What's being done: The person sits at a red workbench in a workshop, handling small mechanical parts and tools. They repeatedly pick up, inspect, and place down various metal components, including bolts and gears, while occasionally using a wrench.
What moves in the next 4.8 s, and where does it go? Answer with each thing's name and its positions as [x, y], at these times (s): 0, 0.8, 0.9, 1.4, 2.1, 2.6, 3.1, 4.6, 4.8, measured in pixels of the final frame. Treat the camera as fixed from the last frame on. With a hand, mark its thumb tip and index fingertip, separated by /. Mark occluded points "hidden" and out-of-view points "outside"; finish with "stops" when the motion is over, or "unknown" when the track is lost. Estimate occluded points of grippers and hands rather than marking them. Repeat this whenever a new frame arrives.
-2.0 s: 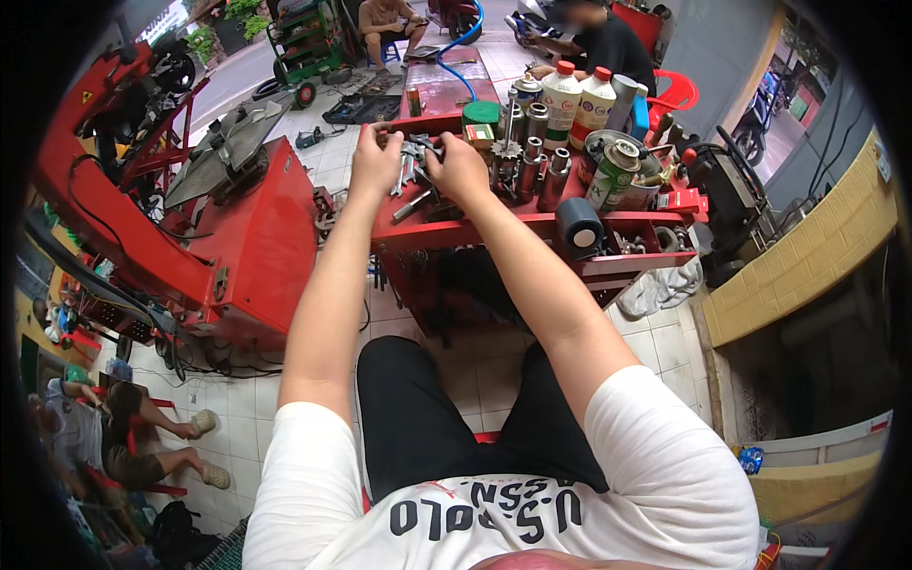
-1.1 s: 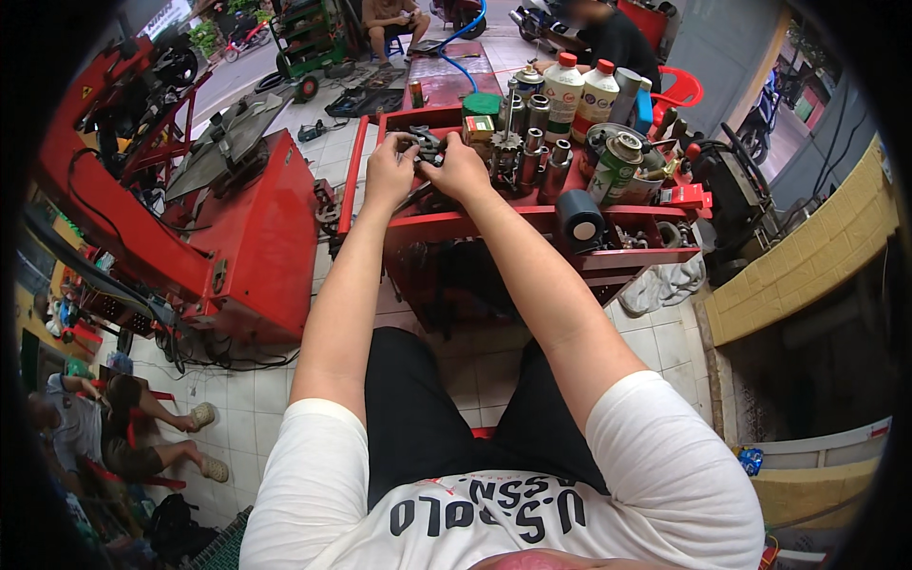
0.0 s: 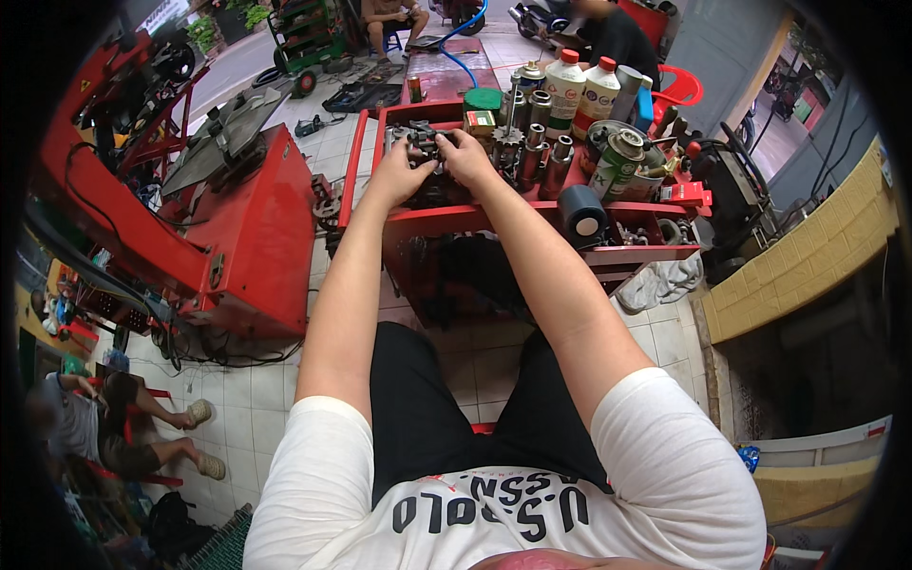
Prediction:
metal gear puller with threaded bolt: [423, 145] [426, 149] [422, 154] [441, 156] [429, 134] [432, 142] [424, 140] [387, 142] [387, 139]
left hand: [433, 161]/[425, 145] [434, 172]/[438, 165] [427, 177]/[432, 165] [442, 162]/[437, 151] [430, 157]/[425, 150] [443, 159]/[431, 152] [443, 162]/[425, 154] [366, 129]/[378, 135] [370, 130]/[382, 136]
right hand: [434, 137]/[439, 143] [423, 140]/[439, 137] [421, 141]/[434, 135] [443, 141]/[447, 136] [446, 130]/[434, 134] [453, 130]/[444, 135] [438, 129]/[435, 133] [431, 148]/[418, 146] [450, 133]/[441, 136]

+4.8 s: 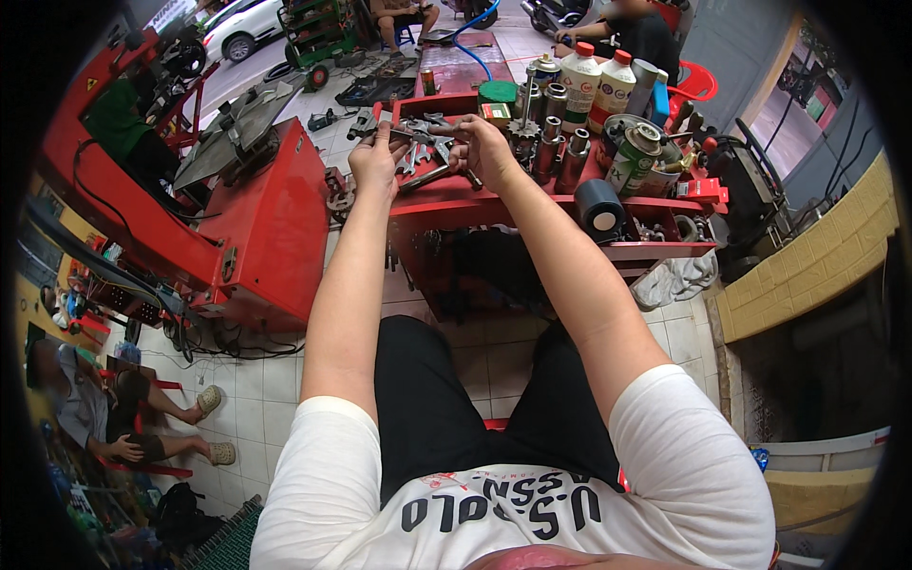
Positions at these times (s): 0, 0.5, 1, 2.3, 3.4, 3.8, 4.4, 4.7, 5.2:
right hand: [463, 124]/[454, 128] [437, 148]/[428, 156] [453, 135]/[444, 150] [462, 113]/[464, 119] [472, 112]/[449, 118] [454, 125]/[445, 137] [455, 127]/[440, 142] [469, 114]/[446, 126] [453, 128]/[439, 140]

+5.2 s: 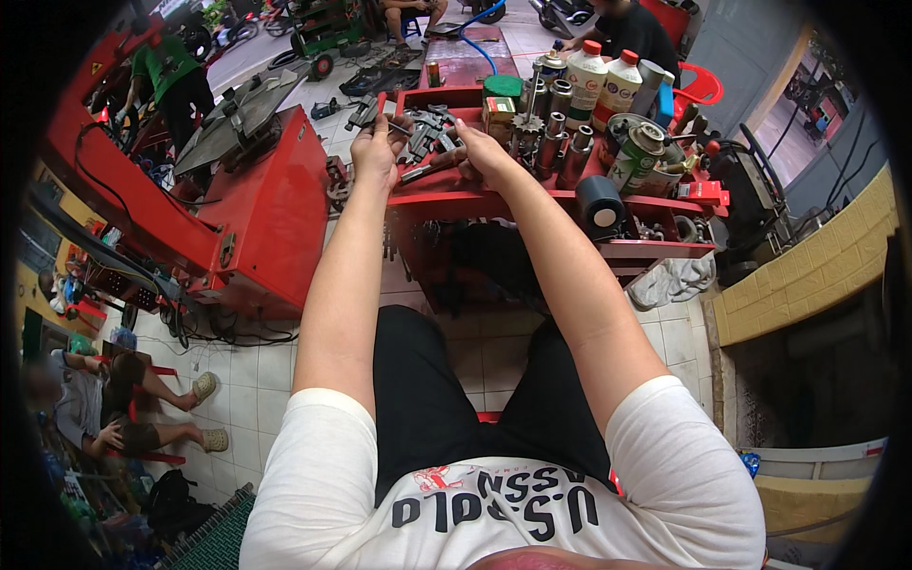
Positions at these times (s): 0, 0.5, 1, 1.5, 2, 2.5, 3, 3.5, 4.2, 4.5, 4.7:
metal gear puller with threaded bolt: [402, 125] [403, 126] [401, 129] [401, 129] [401, 128] [440, 123] stops
left hand: [380, 114]/[394, 118] [382, 113]/[395, 116] [379, 114]/[393, 119] [377, 115]/[388, 118] [384, 115]/[393, 120] [443, 130]/[447, 141] [431, 128]/[435, 143] stops
right hand: [458, 120]/[443, 131] [471, 113]/[449, 126] [482, 108]/[452, 116] [486, 102]/[449, 111] [465, 117]/[450, 127] [468, 113]/[457, 140] [461, 116]/[455, 123] [466, 120]/[464, 125] [464, 116]/[461, 125] [464, 123]/[465, 122] [457, 132]/[462, 129]

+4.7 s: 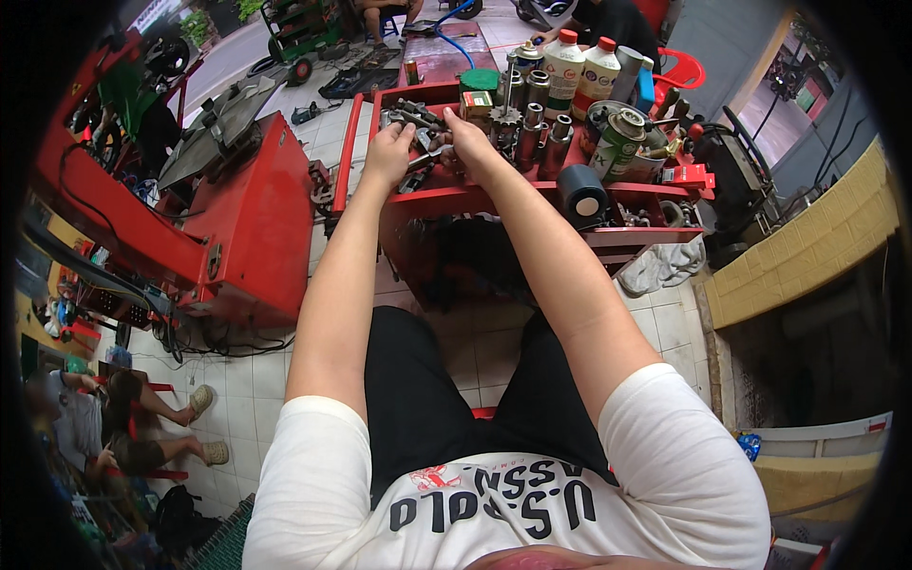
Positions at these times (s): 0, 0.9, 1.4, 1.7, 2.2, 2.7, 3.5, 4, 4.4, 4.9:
metal gear puller with threaded bolt: [415, 117] hidden hidden hidden [414, 122] [419, 109] [410, 120] [416, 117] [413, 119] [385, 116]
right hand: [434, 129]/[439, 125] [457, 391]/[448, 383] [527, 380]/[513, 394] [563, 328]/[542, 339] [556, 298]/[534, 302] [463, 94]/[452, 127] [447, 115]/[438, 132] [445, 115]/[439, 126] [440, 120]/[438, 126] [418, 101]/[421, 92]

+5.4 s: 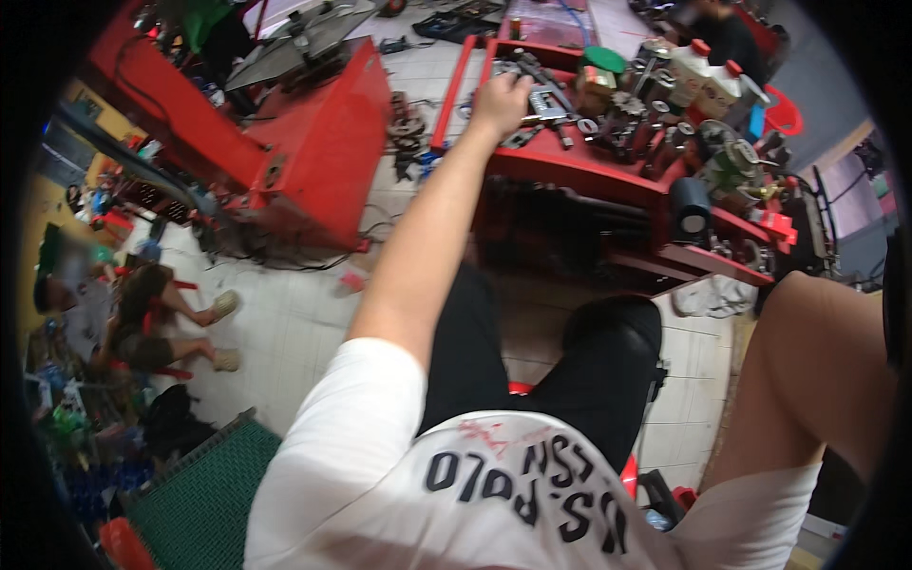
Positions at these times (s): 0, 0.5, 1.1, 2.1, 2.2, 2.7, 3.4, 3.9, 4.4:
metal gear puller with threaded bolt: [530, 74] [539, 79] [512, 64] [521, 66] [519, 66] [519, 66] [519, 67] [527, 68] [519, 67]
left hand: [528, 78]/[524, 88] [531, 81]/[526, 95] [509, 73]/[500, 89] [517, 80]/[506, 79] [513, 80]/[502, 80] [515, 80]/[504, 80] [509, 80]/[500, 81] [519, 80]/[509, 79] [509, 82]/[500, 80]

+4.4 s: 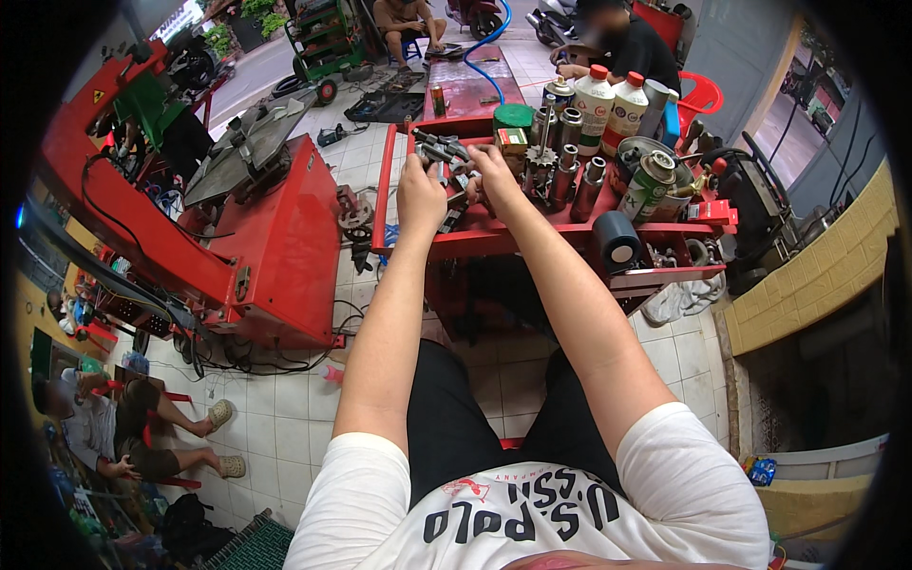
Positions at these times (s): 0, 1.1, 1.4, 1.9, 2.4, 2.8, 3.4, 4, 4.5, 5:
right hand: [467, 155]/[473, 151] [470, 158]/[479, 150] [469, 152]/[466, 166] [474, 155]/[484, 147] [470, 156]/[473, 154] [459, 168]/[471, 150] [477, 142]/[462, 168] [459, 150]/[454, 163] [464, 152]/[459, 164] [473, 149]/[463, 160]

